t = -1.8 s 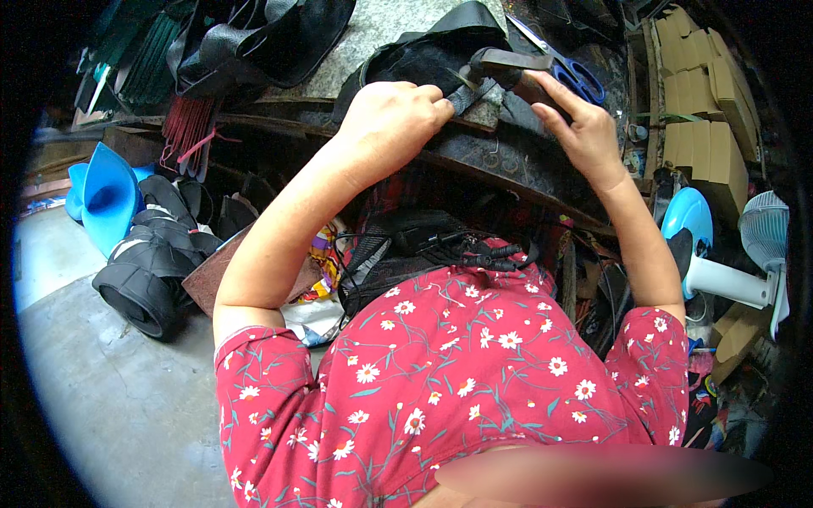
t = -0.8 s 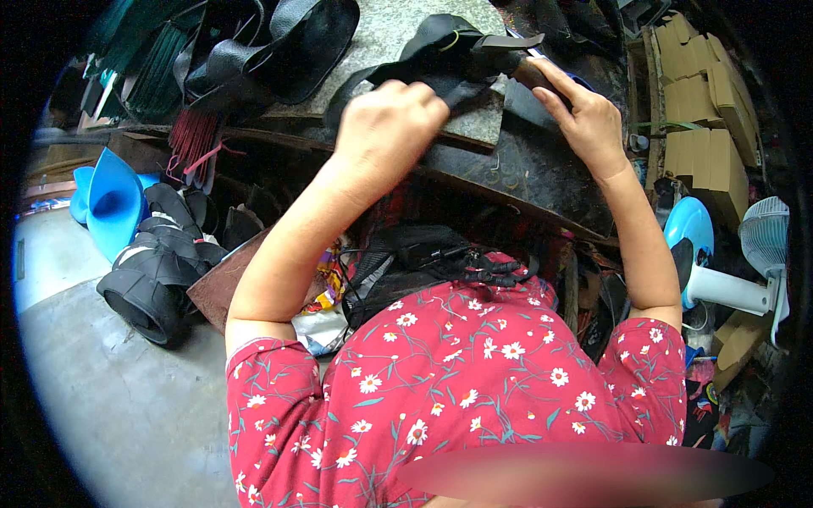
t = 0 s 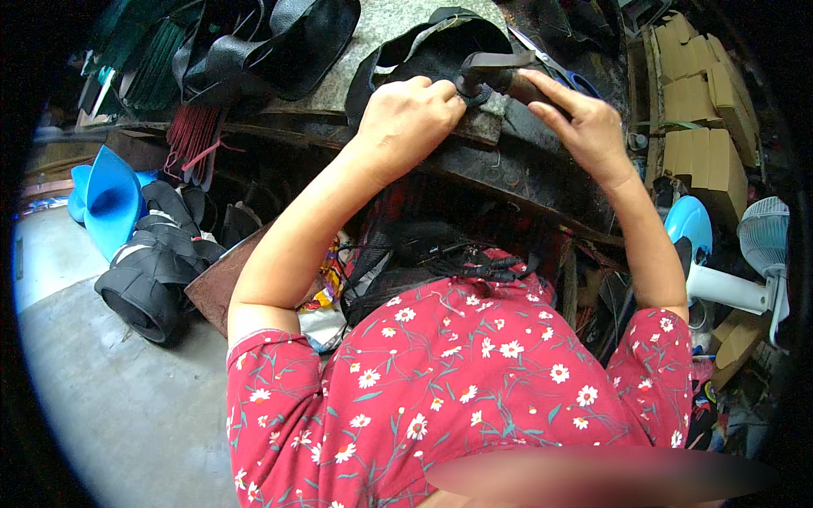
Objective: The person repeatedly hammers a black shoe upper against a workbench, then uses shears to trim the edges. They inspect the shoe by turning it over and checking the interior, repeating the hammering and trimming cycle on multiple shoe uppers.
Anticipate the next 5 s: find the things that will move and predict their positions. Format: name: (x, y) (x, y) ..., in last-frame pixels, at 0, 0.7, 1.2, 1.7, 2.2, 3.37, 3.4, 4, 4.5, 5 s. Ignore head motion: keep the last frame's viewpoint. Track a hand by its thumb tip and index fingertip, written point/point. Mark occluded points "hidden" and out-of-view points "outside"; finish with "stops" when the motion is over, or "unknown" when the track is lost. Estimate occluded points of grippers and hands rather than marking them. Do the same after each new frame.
black leather shoe upper: (429, 51) (434, 62) (441, 65) (451, 28) (444, 49) (442, 48) (441, 46) (446, 88) (438, 84) (436, 69)
cobbler's hammer: (503, 75) (524, 47) (559, 31) (503, 49) (524, 24) (501, 73) (501, 70) (496, 85) (519, 64) (504, 49)
left hand: (441, 114)/(448, 106) (447, 136)/(449, 132) (451, 134)/(448, 132) (441, 81)/(438, 77) (431, 118)/(437, 109) (443, 123)/(451, 117) (443, 123)/(451, 116) (457, 56)/(462, 45) (444, 38)/(449, 36) (416, 25)/(423, 27)
right hand: (529, 102)/(522, 65) (559, 80)/(556, 45) (572, 84)/(570, 48) (527, 83)/(522, 50) (552, 62)/(549, 29) (526, 97)/(518, 63) (528, 96)/(519, 62) (534, 111)/(523, 78) (545, 109)/(535, 69) (531, 91)/(523, 55)

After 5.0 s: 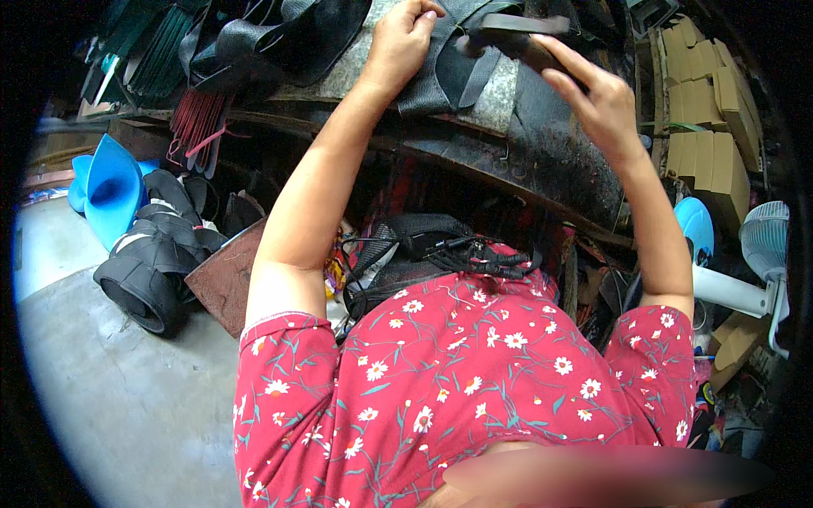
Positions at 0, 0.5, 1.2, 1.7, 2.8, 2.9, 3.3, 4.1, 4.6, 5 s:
black leather shoe upper: (447, 61) (451, 52) (476, 35) (466, 46) (460, 32) (459, 31) (466, 37) (464, 48) (463, 51) (463, 42)
cobbler's hammer: (518, 43) (521, 72) (582, 63) (612, 71) (627, 85) stops
blue-handled shears: (570, 67) (570, 67) (570, 67) (570, 67) (591, 60) (586, 43) (554, 43) (570, 61) (544, 54) (551, 86)
left hand: (428, 17)/(435, 19) (432, 15)/(437, 15) (469, 48)/(460, 18) (447, 23)/(443, 20) outside outside outside (457, 12)/(447, 9) (455, 3)/(453, 6) outside
right hand: (544, 86)/(537, 50) (536, 97)/(528, 62) (601, 97)/(602, 70) (622, 92)/(626, 81) (596, 98)/(603, 81) (586, 81)/(608, 56) (560, 64)/(583, 45) (572, 85)/(594, 68) (557, 82)/(577, 62) (564, 113)/(583, 94)

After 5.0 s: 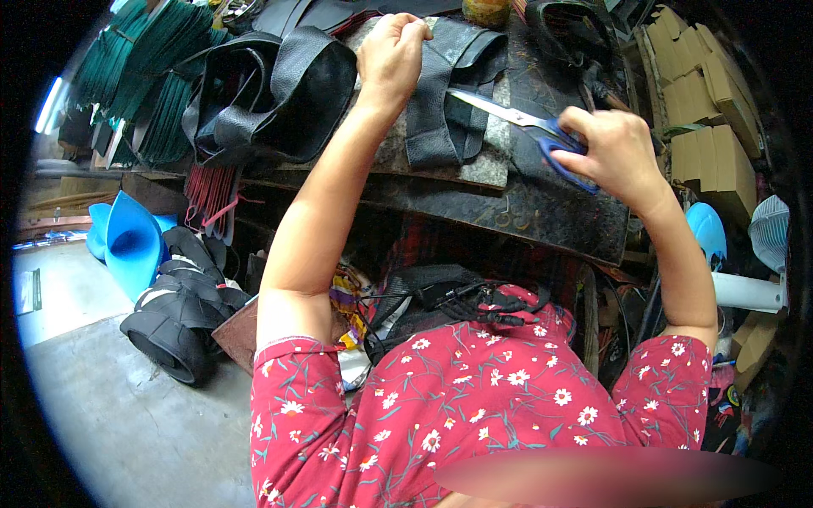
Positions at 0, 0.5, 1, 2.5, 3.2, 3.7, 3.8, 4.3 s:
black leather shoe upper: (451, 91) (448, 56) (449, 188) (460, 185) (465, 160) (456, 174) (457, 175) (450, 179)
blue-handled shears: (539, 130) (585, 181) stops
left hand: (436, 27)/(434, 34) (468, 96)/(463, 84) (409, 263)/(416, 247) (417, 203)/(409, 176) (435, 138)/(422, 117) (421, 149)/(437, 130) (418, 149)/(437, 136) (419, 149)/(442, 137)
right hand: (558, 150)/(574, 127) (564, 132)/(556, 103) (528, 211)/(506, 200) (518, 180)/(511, 155) (495, 126)/(492, 105) (497, 134)/(487, 124) (498, 134)/(489, 127) (496, 141)/(478, 134)

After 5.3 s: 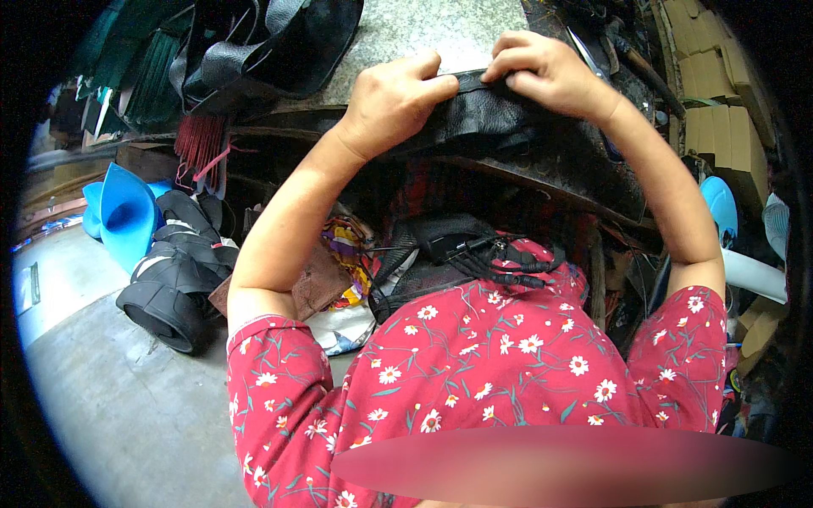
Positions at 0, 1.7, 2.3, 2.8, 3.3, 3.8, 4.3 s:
black leather shoe upper: (476, 114) (442, 93) (479, 102) (450, 93) (473, 103) (487, 136) (501, 143)
left hand: (437, 92)/(448, 90) (418, 68)/(395, 75) (465, 66)/(457, 52) (423, 51)/(404, 50) (449, 77)/(430, 66) (458, 114)/(451, 98) (473, 101)/(472, 86)
right hand: (506, 76)/(488, 72) (452, 14)/outside (498, 40)/(481, 37) (511, 100)/(508, 23) (523, 110)/(520, 69) (576, 83)/(560, 62) (578, 76)/(540, 60)

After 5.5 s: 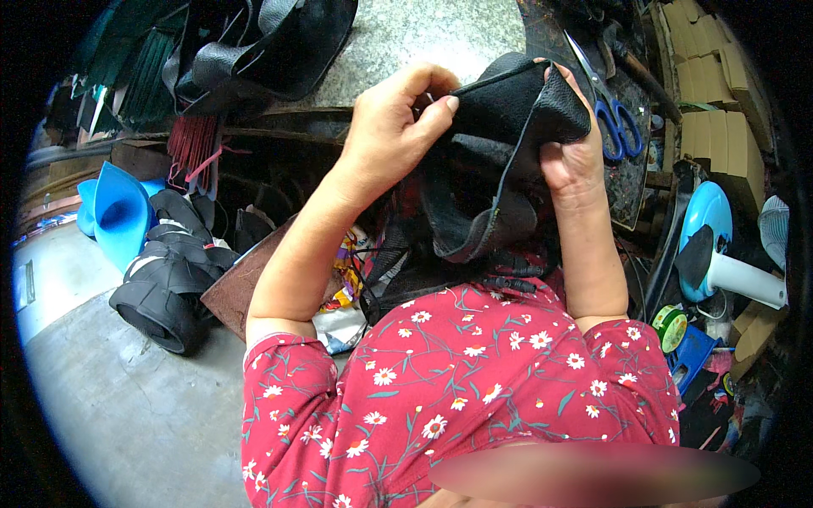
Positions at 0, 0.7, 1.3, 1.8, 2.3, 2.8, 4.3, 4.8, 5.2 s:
black leather shoe upper: (502, 146) (505, 124) (500, 125) (538, 83) (562, 114) (518, 120) (501, 152) (514, 157) (516, 158)
left hand: (460, 106)/(457, 92) (479, 86)/(470, 66) (494, 77)/(476, 80) (565, 40)/(552, 20) (521, 79)/(516, 42) (494, 101)/(459, 55) (466, 88)/(476, 103) (489, 138)/(472, 110) (486, 124)/(486, 129)
right hand: (561, 81)/(543, 62) (554, 63)/(541, 50) (536, 67)/(531, 49) (504, 94)/(494, 48) (543, 66)/(556, 39) (492, 107)/(494, 77) (524, 128)/(500, 110) (530, 118)/(520, 92) (513, 113)/(519, 87)

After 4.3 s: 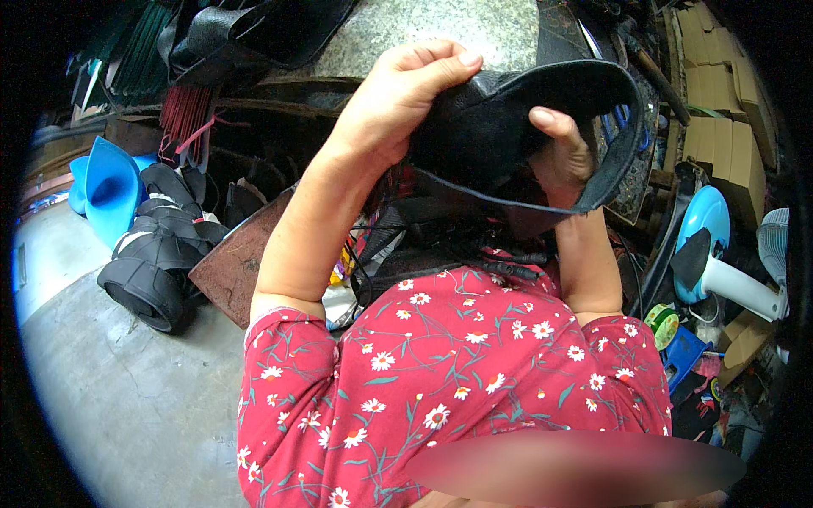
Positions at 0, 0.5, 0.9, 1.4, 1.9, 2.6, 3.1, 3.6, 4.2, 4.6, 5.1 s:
black leather shoe upper: (511, 133) (523, 139) (525, 140) (513, 136) (517, 131) (536, 119) (536, 115) (525, 116) (561, 78) (502, 61) (459, 89)
left hand: (479, 64)/(488, 81) (500, 117)/(483, 88) (497, 102)/(496, 108) (488, 99)/(474, 104) (500, 93)/(486, 70) (474, 105)/(474, 81) (483, 125)/(466, 97) (484, 114)/(479, 127) (507, 53)/(498, 38) outside/(450, 7) (436, 41)/(425, 20)
right hand: (535, 111)/(511, 90) (543, 101)/(534, 74) (525, 95)/(533, 69) (519, 95)/(502, 78) (528, 83)/(516, 68) (548, 79)/(520, 73) (539, 83)/(521, 73) (522, 86)/(521, 65) (478, 122)/(452, 140) (618, 11)/outside (496, 37)/(501, 17)

